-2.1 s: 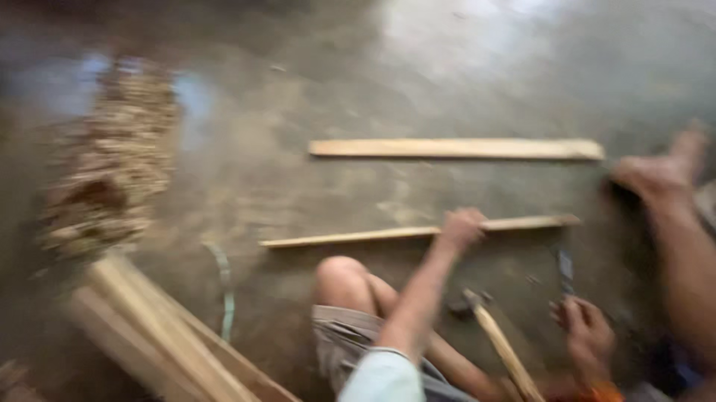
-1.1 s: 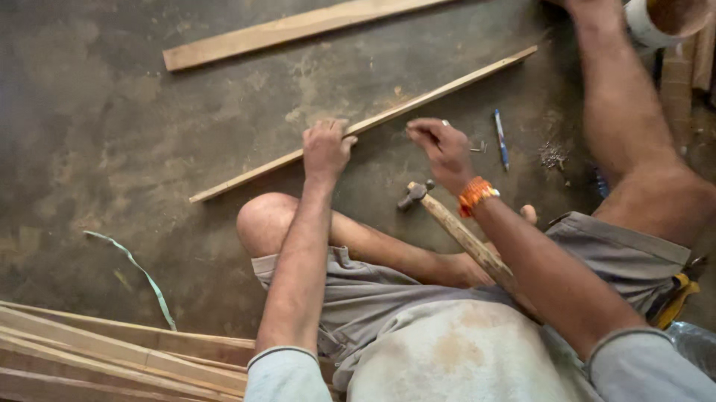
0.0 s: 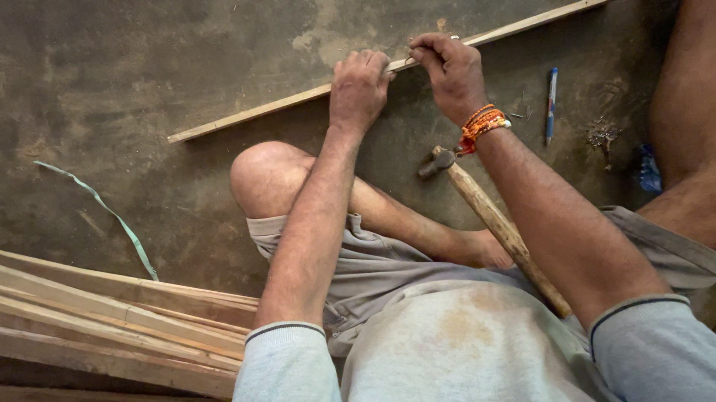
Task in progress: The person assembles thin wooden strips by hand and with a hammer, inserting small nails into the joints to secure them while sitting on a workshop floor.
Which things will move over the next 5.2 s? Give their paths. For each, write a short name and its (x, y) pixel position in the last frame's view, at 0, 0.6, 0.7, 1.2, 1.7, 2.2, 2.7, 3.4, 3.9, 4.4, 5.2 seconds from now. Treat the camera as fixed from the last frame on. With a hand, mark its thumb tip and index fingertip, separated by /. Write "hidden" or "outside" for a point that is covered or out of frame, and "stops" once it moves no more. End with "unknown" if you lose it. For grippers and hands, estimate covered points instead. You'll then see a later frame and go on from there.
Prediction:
thin wooden strip: (397, 66) (394, 68) (394, 69) (393, 69) (391, 74) (400, 66) (408, 66) (407, 67) (406, 68) (407, 68) (412, 60)
wooden-handled hammer: (492, 220) (492, 220) (492, 220) (492, 220) (492, 220) (492, 220) (485, 216) (464, 123) (456, 118) (475, 177) (467, 216)
left hand: (393, 74)/(383, 66) (394, 75)/(383, 68) (394, 75)/(383, 68) (393, 78)/(383, 70) (397, 68)/(393, 64) (396, 68)/(393, 64) (403, 69)/(396, 66) (401, 69)/(397, 64) (400, 70)/(396, 65) (400, 73)/(395, 66) (362, 81)/(366, 68)
right hand: (416, 51)/(416, 44) (415, 54)/(416, 47) (415, 53)/(416, 48) (416, 52)/(416, 48) (406, 59)/(404, 54) (422, 91)/(432, 62) (469, 225)/(473, 189) (450, 145)/(470, 82) (450, 140)/(464, 76) (465, 179)/(480, 125) (403, 56)/(405, 54)

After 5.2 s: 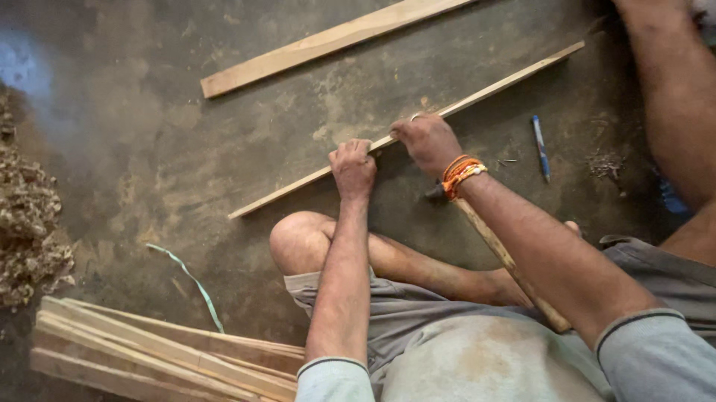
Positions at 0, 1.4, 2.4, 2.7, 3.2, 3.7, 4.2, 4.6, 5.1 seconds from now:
thin wooden strip: (407, 132) (439, 95) (424, 123) (402, 130) (392, 136) stops
wooden-handled hammer: (492, 246) (492, 246) (492, 246) (492, 246) (492, 246) (492, 246) (492, 246) (492, 246) (487, 270)
long metal nail: hidden (548, 207) (448, 192) (362, 165) (347, 165) stops
left hand: (367, 155)/(369, 144) (413, 129)/(400, 105) (357, 175)/(352, 169) (350, 175)/(345, 166) (347, 173)/(344, 166) (351, 171)/(346, 169) stops
right hand: (393, 135)/(395, 132) (552, 208)/(549, 193) (451, 197)/(453, 190) (364, 168)/(365, 161) (351, 162)/(352, 157) (351, 163)/(351, 159) (352, 163)/(351, 159) (351, 167)/(351, 161) (447, 259)/(454, 233)

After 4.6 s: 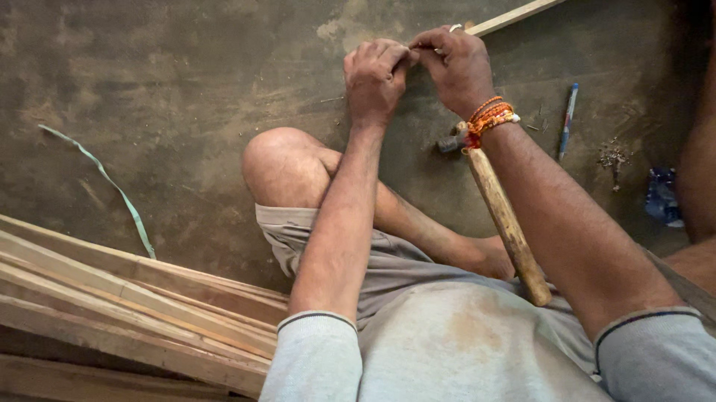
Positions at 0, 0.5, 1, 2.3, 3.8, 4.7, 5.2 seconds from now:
thin wooden strip: (483, 29) (490, 28) (506, 28) (512, 23) (502, 26) (496, 45) (467, 51)
wooden-handled hammer: (500, 210) (496, 211) (485, 149) (479, 186) (479, 218) stops
long metal nail: (411, 51) (410, 54) (405, 64) (401, 63) hidden (529, 149) (439, 85)
left hand: (410, 59)/(407, 53) (416, 57)/(409, 52) (413, 64)/(407, 59) (409, 66)/(397, 53) (400, 74)/(387, 66) (407, 105)/(406, 85) (407, 92)/(403, 76)
right hand: (416, 53)/(417, 45) (483, 193)/(492, 168) (478, 164)/(513, 106) (475, 194)/(491, 143) (442, 41)/(446, 35) (539, 145)/(545, 133) (443, 91)/(448, 84)

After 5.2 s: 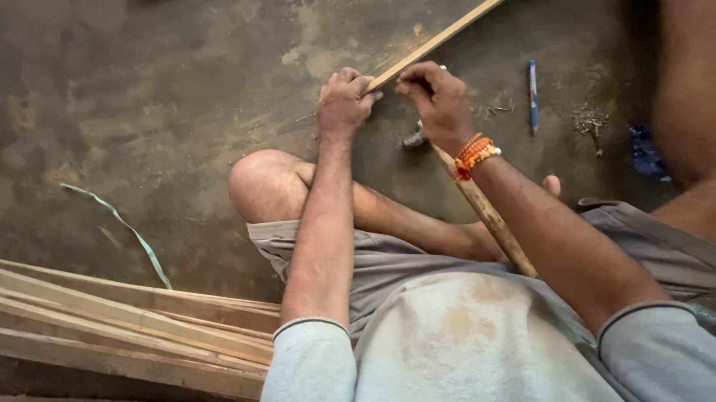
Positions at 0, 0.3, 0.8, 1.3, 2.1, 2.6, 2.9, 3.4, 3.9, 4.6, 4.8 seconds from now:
thin wooden strip: (427, 47) (424, 55) (420, 62) (415, 66) (404, 63) (411, 54) stops
long metal nail: (401, 80) (445, 121) (503, 174) (503, 174) hidden hidden hidden hidden hidden hidden hidden
small metal nail: hidden hidden hidden hidden (384, 85) (366, 83) (366, 86) (366, 86) (367, 87) (361, 87) (360, 85)
left hand: (381, 95)/(374, 81) (381, 98)/(375, 86) (378, 104)/(372, 93) (378, 107)/(370, 92) (370, 96)/(354, 92) (365, 95)/(350, 89) (364, 94)/(350, 90) (364, 94)/(352, 91) (368, 92)/(352, 90) (367, 91)/(363, 91) (367, 90)/(363, 91)
right hand: (407, 85)/(410, 78) (442, 109)/(445, 95) (495, 132)/(499, 128) (488, 119)/(497, 115) (389, 87)/(388, 80) (374, 84)/(371, 76) (375, 84)/(370, 78) (373, 84)/(367, 80) (378, 83)/(370, 81) (371, 89)/(362, 83) (369, 89)/(360, 82)

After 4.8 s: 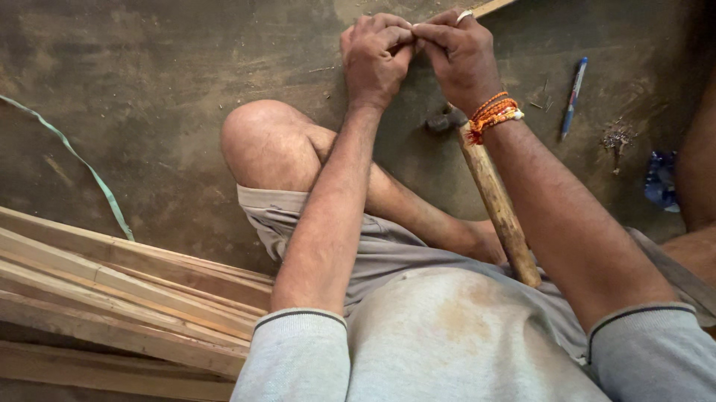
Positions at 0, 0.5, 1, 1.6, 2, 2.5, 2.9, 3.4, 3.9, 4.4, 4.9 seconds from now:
wooden-handled hammer: (493, 194) (493, 194) (494, 173) (478, 125) (481, 117) (488, 116) (488, 118) (500, 123) (480, 115) (479, 121) (474, 116)
small metal nail: (413, 30) (406, 37) (413, 37) (416, 47) (418, 39) hidden hidden hidden hidden hidden hidden
left hand: (418, 40)/(413, 39) (419, 41)/(414, 41) (425, 45)/(417, 43) (424, 48)/(417, 46) (427, 46)/(416, 42) (426, 43)/(419, 38) (426, 45)/(418, 42) (421, 54)/(411, 38) (420, 52)/(405, 43) (413, 51)/(399, 42) (411, 53)/(397, 44)
right hand: (423, 39)/(416, 27) (446, 77)/(464, 31) (480, 188)/(501, 142) (466, 138)/(495, 74) (469, 135)/(497, 72) (475, 138)/(502, 78) (474, 139)/(499, 81) (485, 142)/(520, 86) (468, 135)/(495, 81) (466, 138)/(485, 82) (461, 134)/(481, 79)

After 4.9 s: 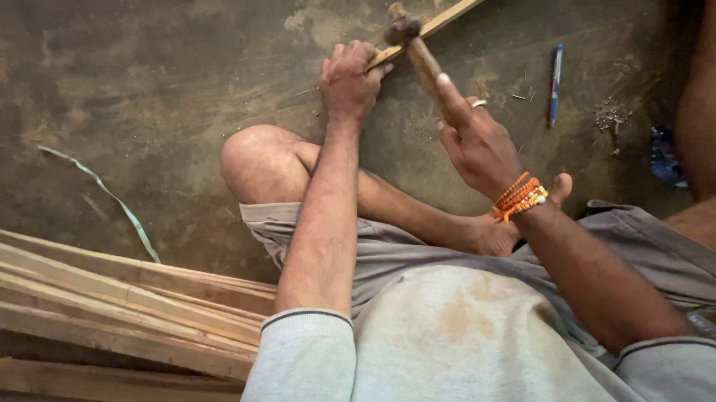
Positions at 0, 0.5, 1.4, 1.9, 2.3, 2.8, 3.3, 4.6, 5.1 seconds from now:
thin wooden strip: (447, 17) (444, 17) (445, 14) (434, 16) (432, 16) (430, 24) (432, 31) outside outside
wooden-handled hammer: (452, 112) (441, 113) (457, 118) (430, 87) (437, 88) (447, 115) (441, 114) (463, 52) (450, 121)
left hand: (390, 64)/(376, 58) (390, 63)/(377, 57) (387, 69)/(365, 47) (382, 74)/(360, 47) (380, 76)/(356, 50) (376, 71)/(360, 59) (378, 72)/(365, 59) outside unknown
right hand: (443, 130)/(448, 76) (437, 130)/(436, 81) (446, 135)/(456, 85) (420, 95)/(410, 41) (426, 103)/(429, 43) (439, 137)/(444, 82) (434, 130)/(435, 73) (371, 99)/(382, 56) (423, 120)/(439, 79)

